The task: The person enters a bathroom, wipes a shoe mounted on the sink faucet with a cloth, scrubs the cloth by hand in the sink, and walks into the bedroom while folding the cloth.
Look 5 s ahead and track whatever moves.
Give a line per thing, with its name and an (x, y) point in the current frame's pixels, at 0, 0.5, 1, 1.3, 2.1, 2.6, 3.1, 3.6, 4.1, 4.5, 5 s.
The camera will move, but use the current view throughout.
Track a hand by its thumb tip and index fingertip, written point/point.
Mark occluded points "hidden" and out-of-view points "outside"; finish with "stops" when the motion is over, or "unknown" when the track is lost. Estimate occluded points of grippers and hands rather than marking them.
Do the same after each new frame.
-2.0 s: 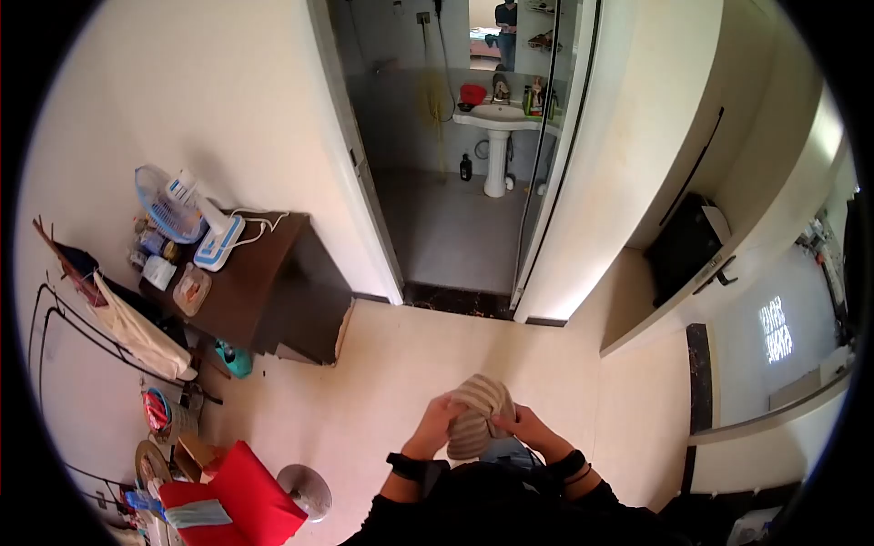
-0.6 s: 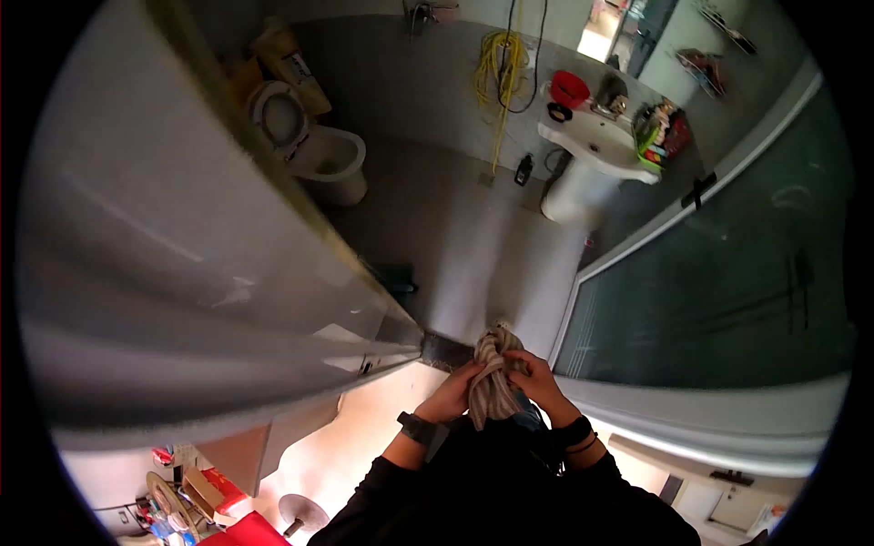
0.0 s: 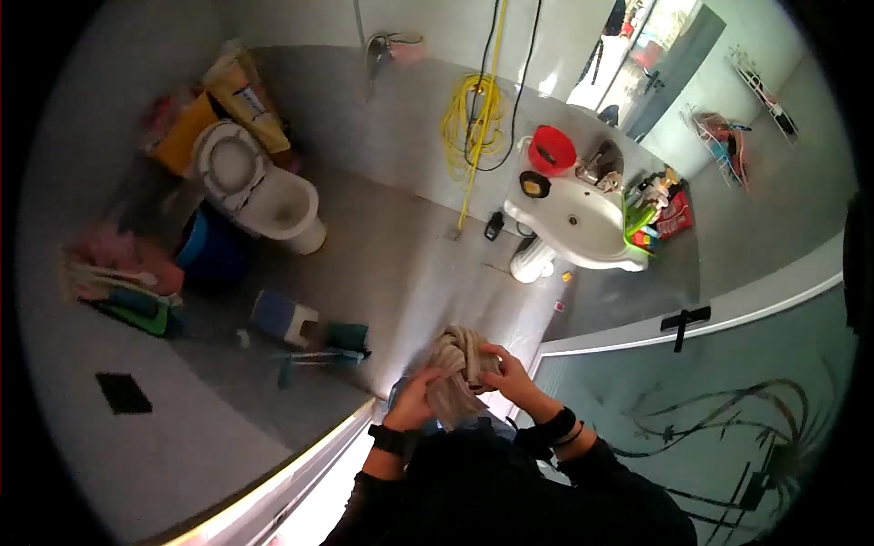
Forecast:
beige striped cloth: (457, 369) (483, 251) (538, 215) (552, 217) (555, 180) (514, 132) (483, 129) (488, 135) (483, 135) (478, 134) (487, 139)
left hand: (444, 375)/(452, 359) (479, 237)/(492, 235) (535, 224)/(537, 215) (549, 223)/(555, 217) (557, 175)/(559, 180) (514, 121)/(517, 131) (478, 118)/(487, 128) (484, 125)/(491, 134) (478, 124)/(484, 132) (472, 123)/(478, 131) (483, 126)/(489, 135)
right hand: (482, 376)/(480, 348) (502, 272)/(501, 259) (539, 205)/(547, 206) (556, 213)/(553, 214) (534, 177)/(560, 192) (610, 193)/(610, 202) (617, 182)/(613, 188) (621, 167)/(618, 168) (624, 182)/(620, 183) (621, 189)/(618, 192) (617, 185)/(630, 189)

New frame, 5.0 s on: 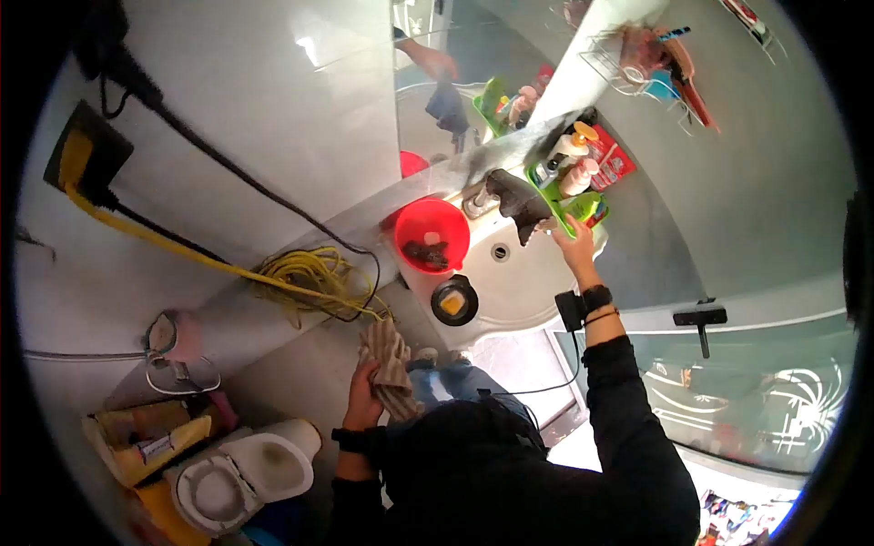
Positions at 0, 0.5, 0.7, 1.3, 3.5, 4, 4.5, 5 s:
beige striped cloth: (391, 367) (417, 371) (421, 370) (416, 364) (461, 412) stops
left hand: (370, 360)/(382, 349) (404, 363)/(416, 354) (406, 360)/(419, 352) (401, 359)/(415, 351) (446, 414)/(447, 403) (451, 424)/(452, 413) (454, 421)/(450, 410) (445, 421)/(443, 410)
right hand: (557, 230)/(570, 217) (546, 228)/(554, 219) (547, 227)/(554, 220) (547, 225)/(556, 215) (540, 193)/(529, 202) (520, 189)/(510, 198) stops

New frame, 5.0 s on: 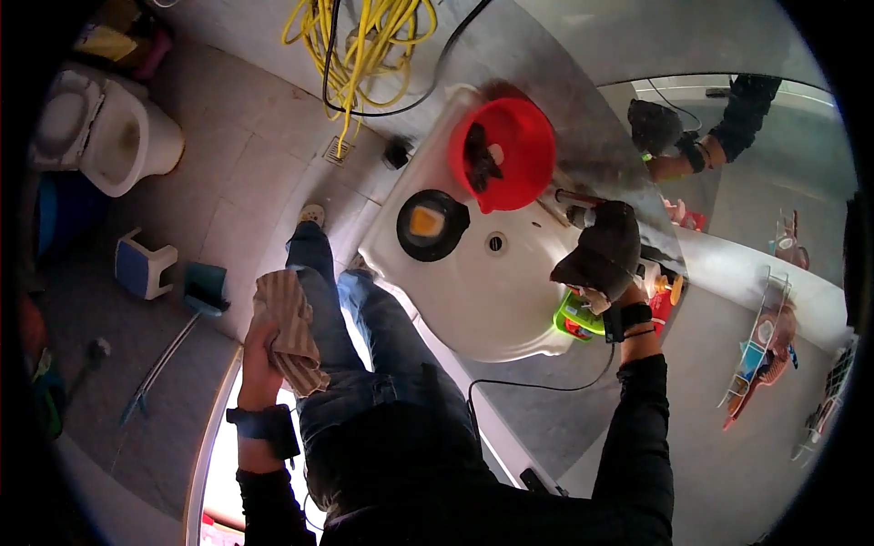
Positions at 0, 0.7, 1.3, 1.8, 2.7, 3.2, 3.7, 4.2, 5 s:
beige striped cloth: (289, 332) (290, 334) (290, 335) (300, 338) (302, 337) (303, 335) (317, 333) (350, 342) (378, 340)
metal faucet handle: hidden hidden hidden hidden hidden hidden (631, 238) (629, 267) (603, 231)
right hand: (616, 243)/(597, 237) (620, 241)/(602, 237) (623, 238)/(607, 234) (624, 237)/(609, 235) (625, 234)/(612, 234) (640, 229)/(625, 238) (640, 260)/(626, 264) (624, 291)/(619, 291) (605, 250)/(595, 253)

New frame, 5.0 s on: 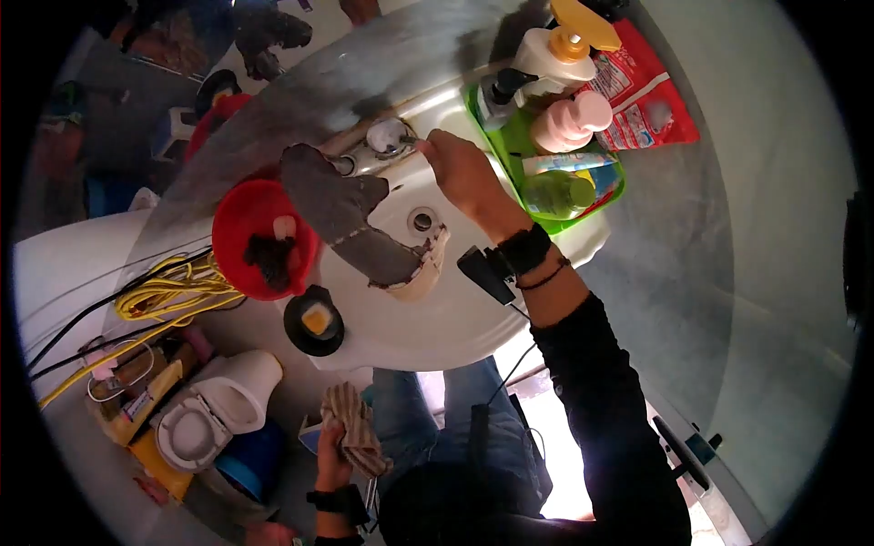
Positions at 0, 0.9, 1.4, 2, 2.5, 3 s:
right hand: (422, 146)/(434, 154) (418, 159)/(383, 131) (418, 145)/(394, 128) (425, 149)/(424, 145) (408, 166)/(412, 163) (398, 166)/(407, 165)

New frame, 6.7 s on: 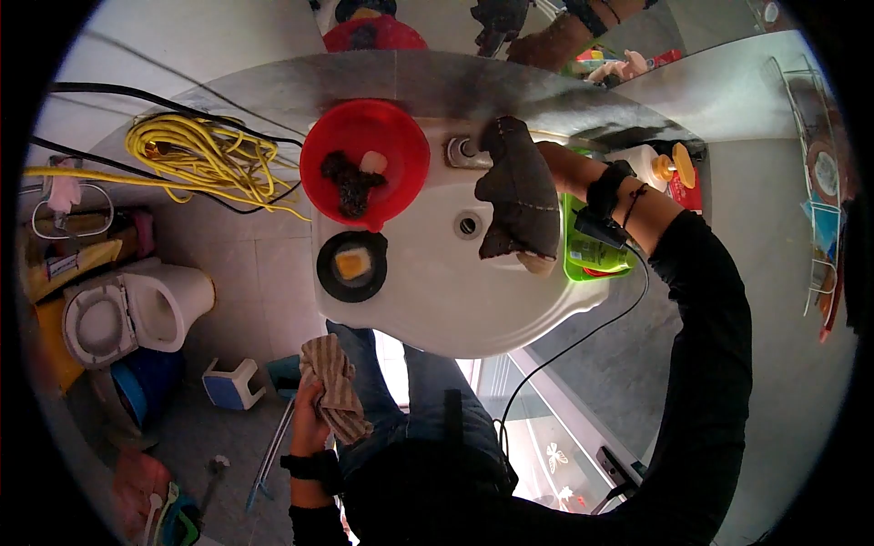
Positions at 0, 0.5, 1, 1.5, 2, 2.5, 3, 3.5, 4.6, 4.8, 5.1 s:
beige striped cloth: (335, 386) (333, 387) (349, 391) (501, 298) (503, 304) (508, 302) (519, 310) (516, 299) (530, 284) (519, 291) (516, 285)
left hand: (315, 384)/(322, 366) (314, 385)/(323, 368) (335, 386)/(343, 361) (495, 292)/(495, 264) (501, 302)/(519, 283) (497, 324)/(509, 296) (514, 307)/(527, 283) (507, 279)/(513, 279) (516, 275)/(511, 266) (514, 268)/(507, 252) (515, 270)/(509, 248)

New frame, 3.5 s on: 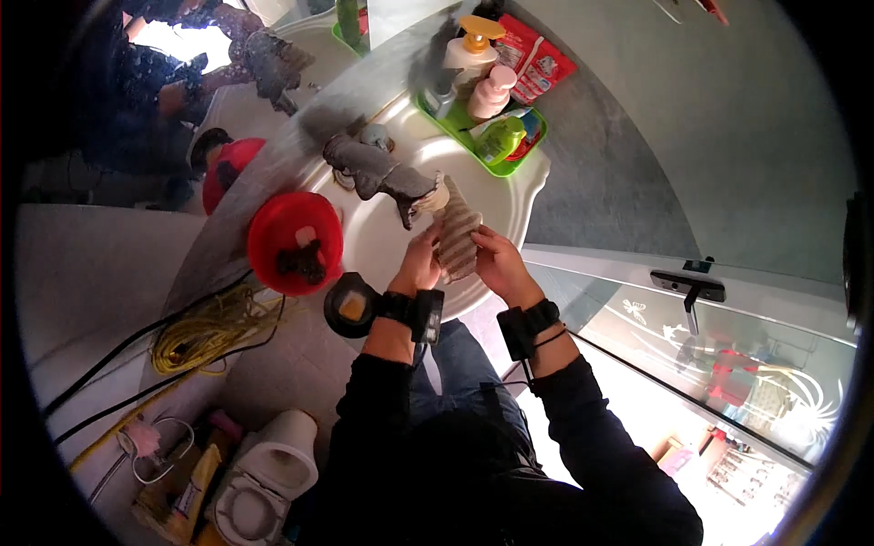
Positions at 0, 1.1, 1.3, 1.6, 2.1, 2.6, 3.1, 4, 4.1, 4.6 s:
beige striped cloth: (457, 232) (468, 211) (463, 223) (453, 222) (446, 225) (454, 225) (459, 225) (461, 211) (459, 213) (449, 217)
left hand: (439, 225)/(449, 220) (454, 214)/(449, 211) (445, 212)/(435, 205) (441, 214)/(430, 203) (438, 218)/(438, 206) (440, 214)/(441, 207) (445, 222)/(443, 205) (436, 203)/(444, 199) (436, 204)/(440, 198) (420, 210)/(435, 198)
right hand: (476, 236)/(465, 225) (476, 213)/(465, 215) (465, 216)/(456, 216) (460, 211)/(443, 212) (454, 205)/(435, 211) (459, 204)/(459, 199) (473, 191)/(460, 193) (467, 193)/(459, 197) (469, 194)/(459, 197) (457, 205)/(455, 200)

